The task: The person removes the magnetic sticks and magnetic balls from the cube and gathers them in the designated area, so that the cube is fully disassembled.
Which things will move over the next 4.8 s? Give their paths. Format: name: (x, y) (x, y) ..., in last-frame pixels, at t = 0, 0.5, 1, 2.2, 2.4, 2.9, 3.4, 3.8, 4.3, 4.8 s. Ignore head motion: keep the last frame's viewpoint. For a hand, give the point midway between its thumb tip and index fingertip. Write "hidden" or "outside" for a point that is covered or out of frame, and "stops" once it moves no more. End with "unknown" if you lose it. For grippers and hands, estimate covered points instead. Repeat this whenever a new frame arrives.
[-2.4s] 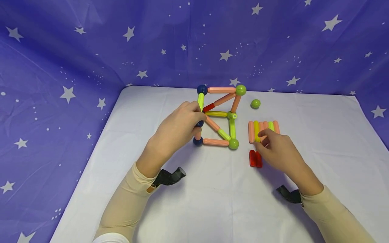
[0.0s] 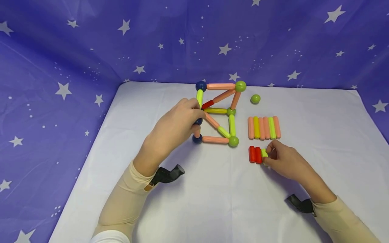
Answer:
green magnetic ball: (241, 86) (241, 86) (241, 86) (239, 87) (239, 87) (240, 88) (244, 89) (248, 90) (253, 88) (271, 93)
long pink magnetic stick: (224, 96) (224, 96) (224, 96) (224, 96) (224, 96) (223, 97) (225, 99) (227, 97) (235, 105) (265, 116)
right hand: (267, 158) (265, 144) (250, 110) (233, 87) (233, 87) (234, 87) (235, 90) (240, 91) (245, 90) (263, 88)

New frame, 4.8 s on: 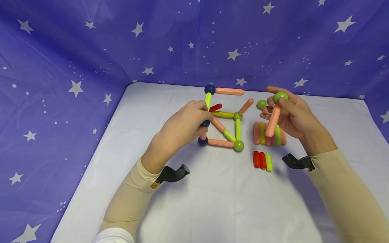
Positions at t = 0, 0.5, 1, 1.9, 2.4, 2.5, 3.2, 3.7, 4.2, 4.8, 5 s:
green magnetic ball: (280, 99) (282, 107) (279, 104) (271, 105) stops
long pink magnetic stick: (274, 121) (294, 130) hidden hidden hidden (293, 119) (290, 132) (287, 134) stops
long pink magnetic stick: (246, 107) (246, 107) (246, 107) (246, 107) (246, 107) (246, 107) (246, 107) (246, 107) (246, 107) (252, 117) (252, 121)
right hand: (272, 94) (279, 104) (277, 103) (271, 105) (282, 99) (286, 101) (286, 124) (285, 127) (268, 105) (254, 124) (253, 129)

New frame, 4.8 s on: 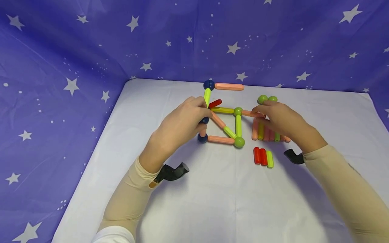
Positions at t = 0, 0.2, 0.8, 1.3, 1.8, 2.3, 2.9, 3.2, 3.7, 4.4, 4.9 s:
long pink magnetic stick: (252, 114) (252, 118) (251, 123) (264, 120) (304, 126) (293, 131) stops
long pink magnetic stick: (229, 86) (229, 86) (229, 86) (229, 86) (229, 86) (229, 86) (229, 86) (222, 84) (230, 93) (231, 112) (282, 117)
right hand: (255, 120) (253, 126) (253, 132) (269, 123) (307, 128) (293, 127) (242, 92) (229, 83) (230, 93) (233, 113) (283, 117)

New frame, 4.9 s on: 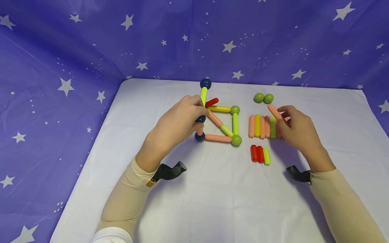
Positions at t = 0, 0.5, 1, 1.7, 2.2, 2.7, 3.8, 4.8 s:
long pink magnetic stick: (277, 113) (294, 129) stops
short red magnetic stick: (212, 102) (212, 102) (212, 102) (212, 102) (210, 107) (211, 107) (270, 135) (275, 155)
left hand: (205, 126) (205, 125) (205, 126) (204, 124) (203, 126) (204, 125) (206, 126) (206, 115)
right hand: (279, 114) (297, 127) (280, 112) (221, 100) (211, 109) (213, 106) (271, 138) (266, 138)

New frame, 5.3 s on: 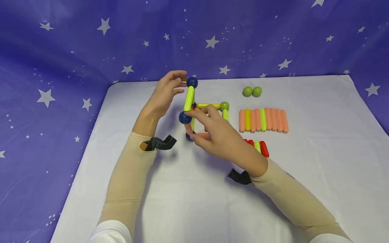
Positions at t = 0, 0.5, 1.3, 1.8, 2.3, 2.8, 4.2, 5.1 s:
partial cube of magnetic sticks and balls: (202, 114) (199, 116) (182, 127) stops
dark blue magnetic ball: (185, 117) (184, 120) (202, 119) (205, 122) (206, 122) (208, 122) (272, 88) (266, 92)
long pink magnetic stick: (188, 128) (193, 129) (200, 131) (203, 135) stops
left hand: (182, 76) (186, 79) (163, 116) (171, 122) (168, 121) stops
right hand: (188, 125) (180, 120) (198, 121) (196, 125) (196, 125) (197, 126) (268, 86) (265, 88)

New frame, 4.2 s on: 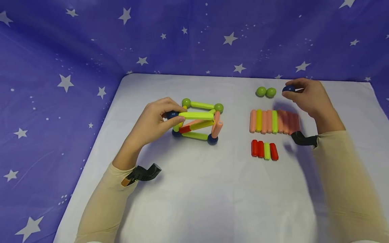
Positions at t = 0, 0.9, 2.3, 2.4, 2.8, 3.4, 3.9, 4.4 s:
dark blue magnetic ball: (289, 90) (281, 93) stops
long pink magnetic stick: (217, 130) (217, 130) (226, 148) (229, 148) (274, 125) (304, 125) (300, 121) (299, 127)
right hand: (284, 88) (280, 90) (229, 150) (232, 150) (278, 128) (307, 122) (298, 118) (234, 121)

